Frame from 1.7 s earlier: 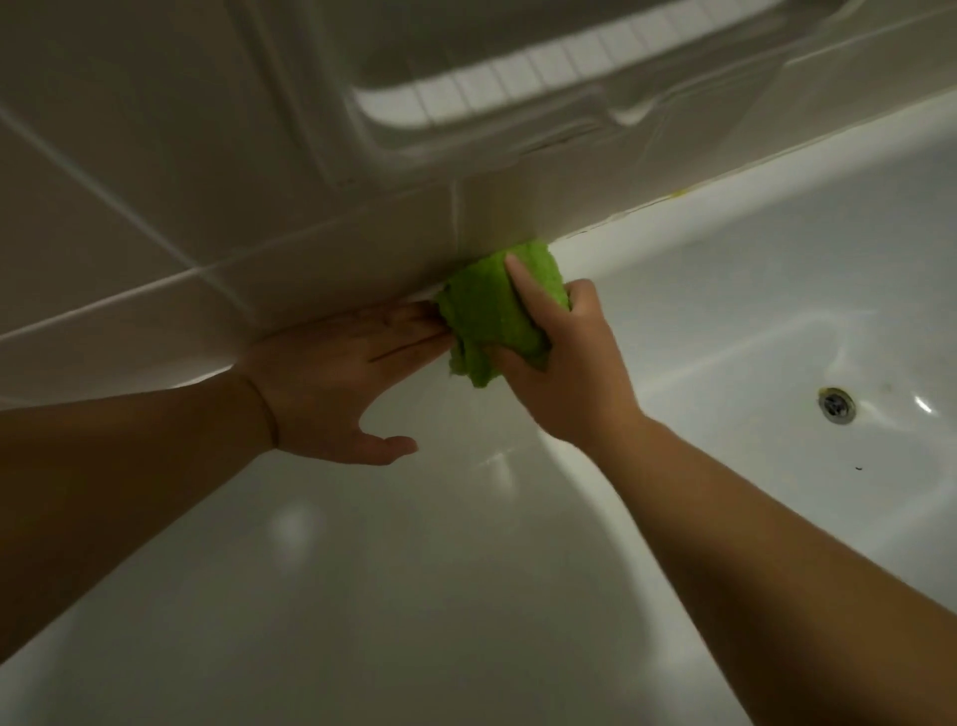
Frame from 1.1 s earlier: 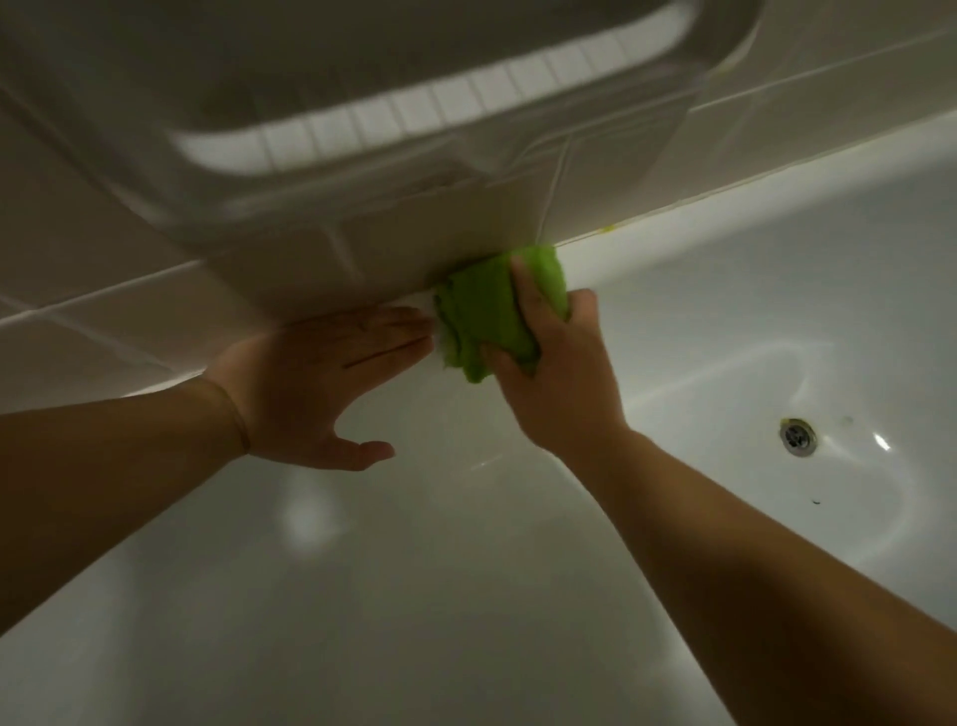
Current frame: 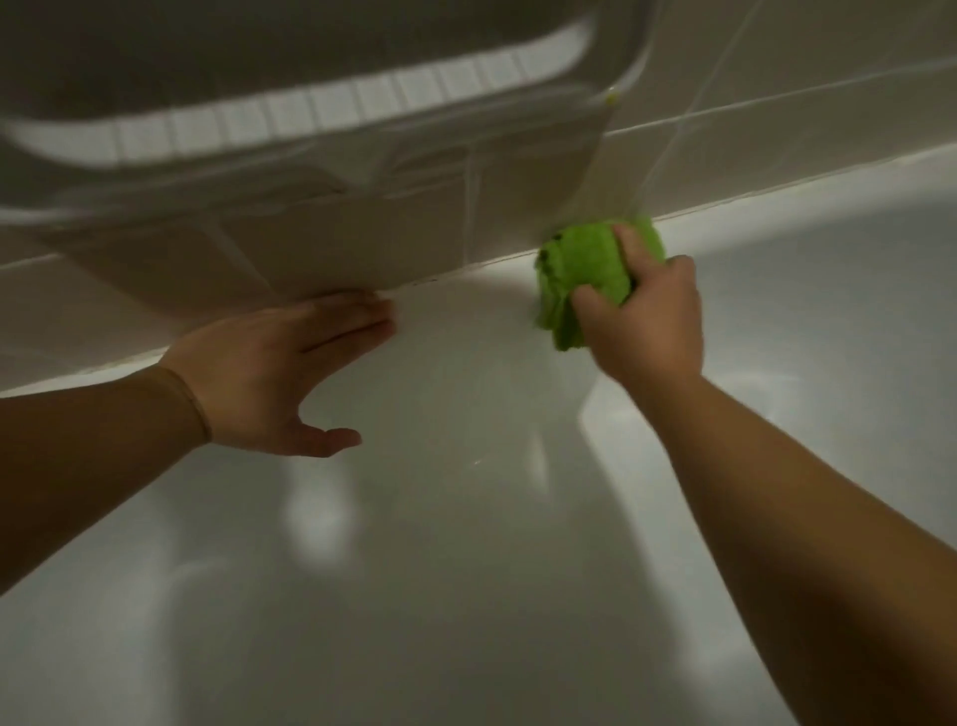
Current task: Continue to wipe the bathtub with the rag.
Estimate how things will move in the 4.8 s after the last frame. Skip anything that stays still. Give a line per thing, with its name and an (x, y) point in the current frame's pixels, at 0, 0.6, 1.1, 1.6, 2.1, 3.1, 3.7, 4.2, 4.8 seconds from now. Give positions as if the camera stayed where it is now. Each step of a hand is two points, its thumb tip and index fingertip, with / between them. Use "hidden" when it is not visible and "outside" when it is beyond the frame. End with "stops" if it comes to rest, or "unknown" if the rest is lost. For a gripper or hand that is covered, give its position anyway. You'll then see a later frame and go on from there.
green rag: (592, 274) (587, 273) (476, 305) (524, 361) (476, 84) (50, 98) (207, 111) (389, 80) (581, 132)
left hand: (361, 426)/(383, 309) (363, 428)/(380, 309) (379, 417)/(396, 308) (390, 418)/(308, 264) unknown
right hand: (581, 283)/(617, 219) (582, 267)/(596, 238) (482, 311)/(494, 255) (541, 382)/(546, 280) (493, 91)/(535, 43) outside/(69, 57) (156, 131)/(225, 69) (357, 61)/(445, 14) (571, 133)/(635, 77)

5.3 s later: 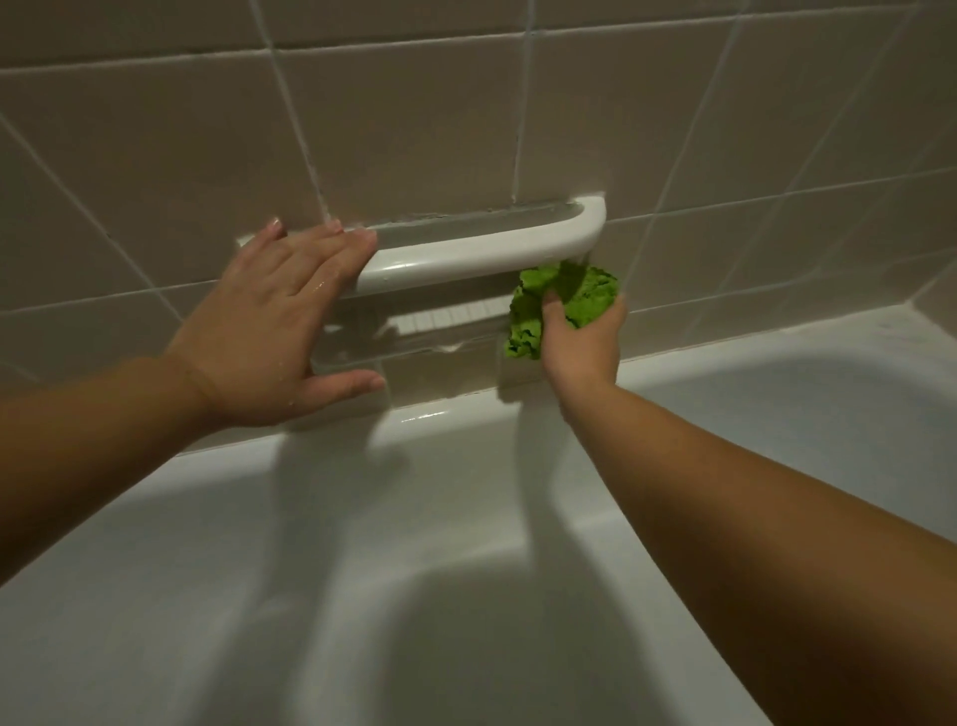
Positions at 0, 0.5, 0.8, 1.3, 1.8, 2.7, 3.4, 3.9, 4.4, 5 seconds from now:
green rag: (561, 302) (522, 308) (494, 314) (362, 342) (405, 377) (582, 212) (363, 258) (339, 261) (377, 276) (365, 254)
left hand: (384, 368)/(363, 233) (391, 363)/(360, 232) (376, 378)/(358, 234) (310, 387)/(311, 242) (304, 384)/(302, 240) (348, 384)/(306, 238) (279, 385)/(278, 247) (179, 327)/(175, 231) (179, 336)/(183, 289) (194, 348)/(191, 274)
right hand: (552, 294)/(609, 295) (498, 316)/(584, 312) (470, 325)/(564, 328) (331, 352)/(374, 356) (367, 380)/(424, 356) (563, 201)/(635, 156) (331, 291)/(385, 225) (306, 278)/(351, 212) (347, 296)/(408, 239) (358, 226)/(461, 292)

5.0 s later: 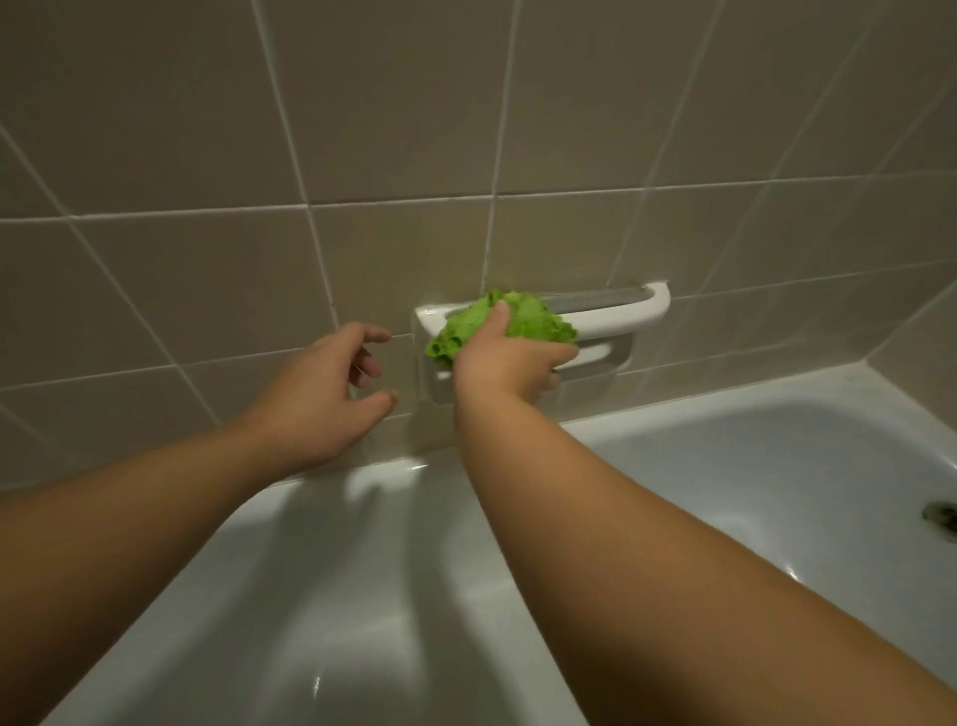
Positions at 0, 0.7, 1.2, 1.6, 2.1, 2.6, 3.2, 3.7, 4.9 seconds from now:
green rag: (501, 322) (601, 310) (638, 305) (718, 377) (752, 485) (627, 438) (647, 423) (709, 409) (775, 387)
left hand: (394, 391)/(390, 336) (447, 393)/(449, 319) (509, 406)/(486, 312) (638, 443)/(606, 375) (684, 523)/(653, 481) (587, 497)/(560, 466) (596, 478)/(572, 443) (612, 473)/(615, 419) (687, 449)/(708, 405)
right hand: (506, 303)/(568, 351) (609, 287)/(656, 323) (647, 279)/(665, 297) (714, 357)/(745, 340) (751, 458)/(767, 446) (620, 441)/(640, 408) (654, 437)/(652, 402) (711, 410)/(725, 386) (771, 386)/(800, 377)

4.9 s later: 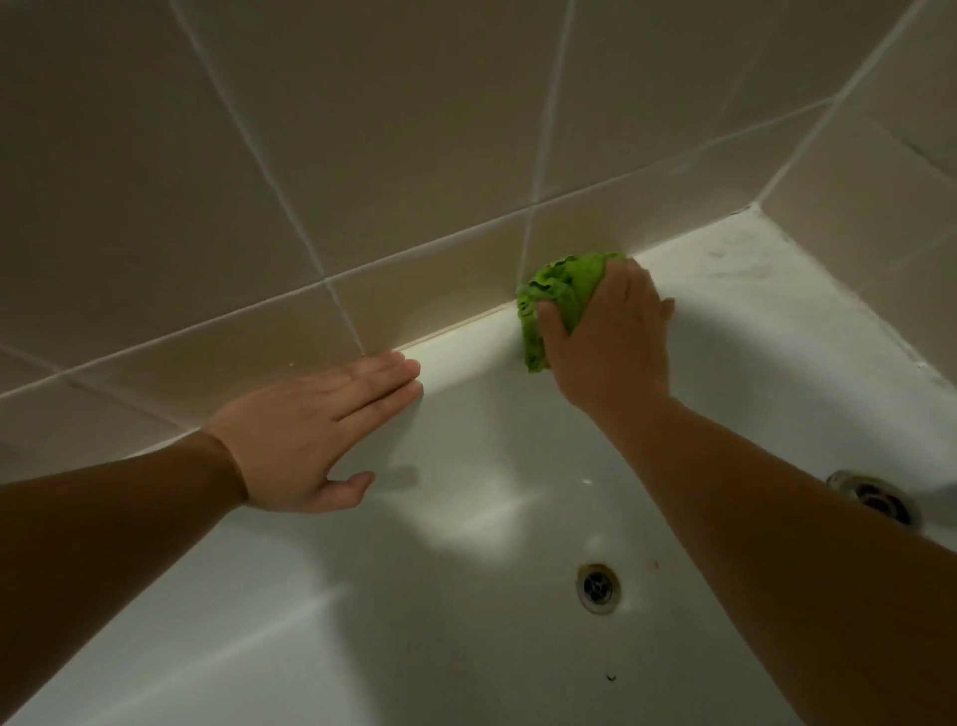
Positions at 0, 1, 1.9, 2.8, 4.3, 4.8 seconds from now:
green rag: (562, 299) (635, 278) (716, 262) (796, 348) (928, 476) outside
left hand: (371, 468)/(407, 370) (511, 412)/(541, 313) (549, 400)/(584, 300) (650, 335)/(656, 264) (832, 405)/(825, 293) (934, 494)/(913, 370)
right hand: (547, 300)/(615, 267) (637, 278)/(666, 259) (699, 284)/(715, 225) (789, 382)/(815, 310) (922, 500)/(931, 431) outside

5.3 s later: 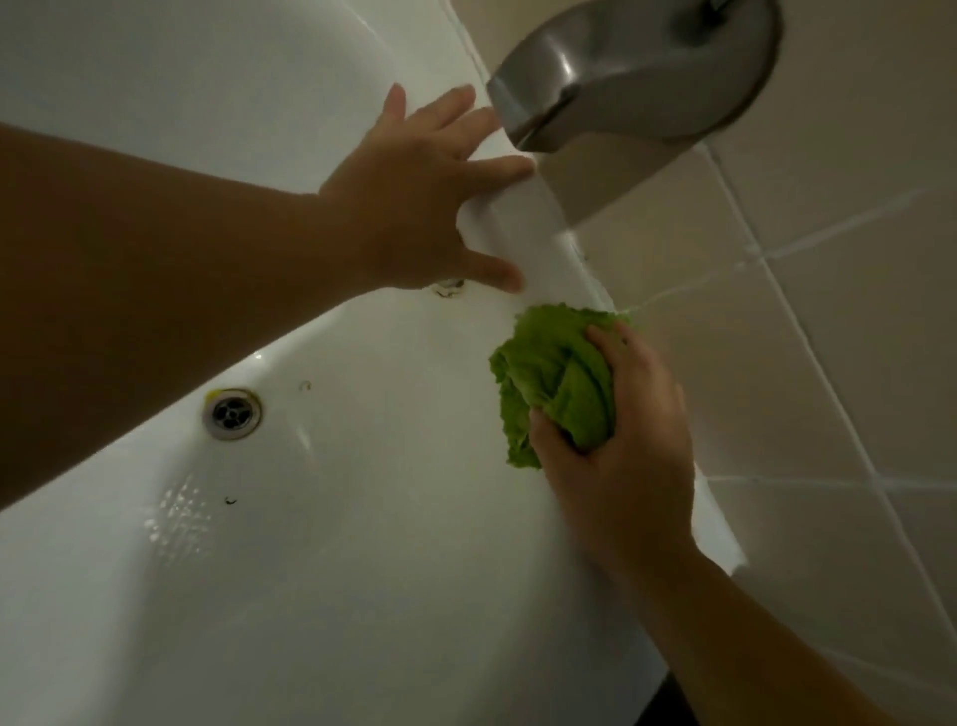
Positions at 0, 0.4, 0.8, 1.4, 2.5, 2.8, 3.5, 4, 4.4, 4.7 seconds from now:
green rag: (556, 379) (580, 420) (587, 434) (651, 534) (511, 597) (404, 658) (327, 578) (268, 706) outside outside
left hand: (511, 279)/(512, 159) (553, 348)/(567, 231) (561, 392)/(570, 288) (609, 508)/(582, 389) (407, 710)/(399, 656) outside/(296, 710) outside outside outside outside
right hand: (543, 416)/(593, 336) (568, 453)/(615, 365) (575, 468)/(620, 382) (646, 567)/(678, 495) (490, 647)/(518, 547) (384, 652)/(427, 603) (302, 605)/(333, 541) outside/(251, 683) outside outside

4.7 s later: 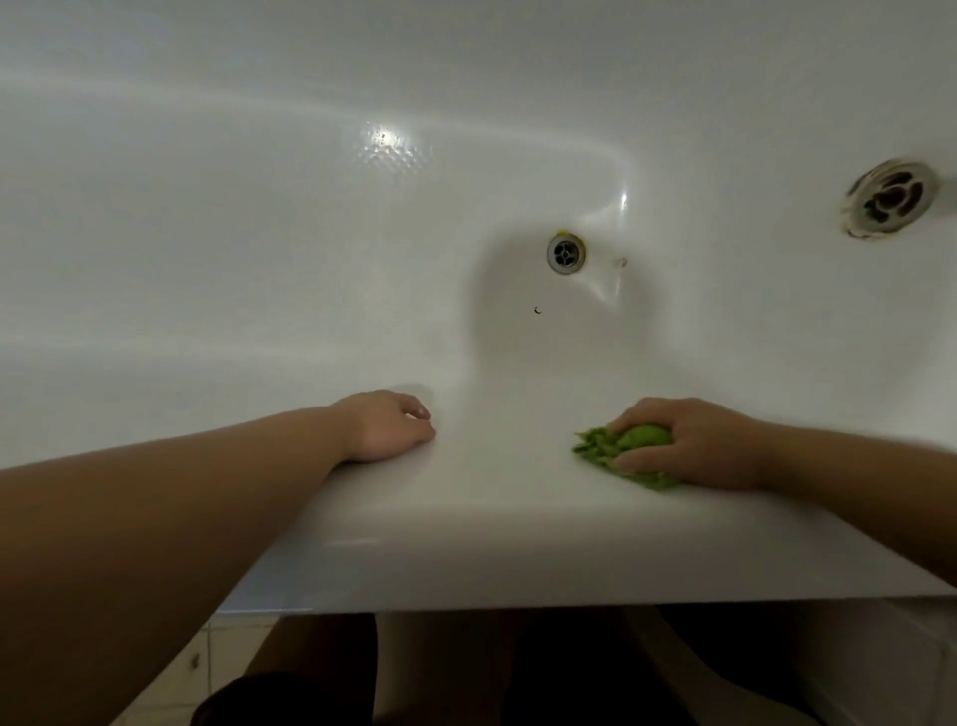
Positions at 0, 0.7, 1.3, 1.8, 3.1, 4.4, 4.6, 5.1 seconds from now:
green rag: (628, 451) (496, 407) (469, 438) (359, 470) (322, 399) (169, 479) (271, 433) (230, 437)
left hand: (431, 425)/(431, 415) (402, 425)/(389, 403) (333, 428)/(319, 430) (234, 497)/(249, 442) (146, 559)/(152, 475) (45, 559)/(61, 469) (23, 560)/(45, 471) outside
right hand: (616, 468)/(604, 441) (486, 416)/(489, 397) (455, 458)/(448, 428) (333, 497)/(331, 453) (289, 411)/(314, 394) (137, 522)/(156, 479) (241, 455)/(259, 436) (203, 461)/(221, 439)

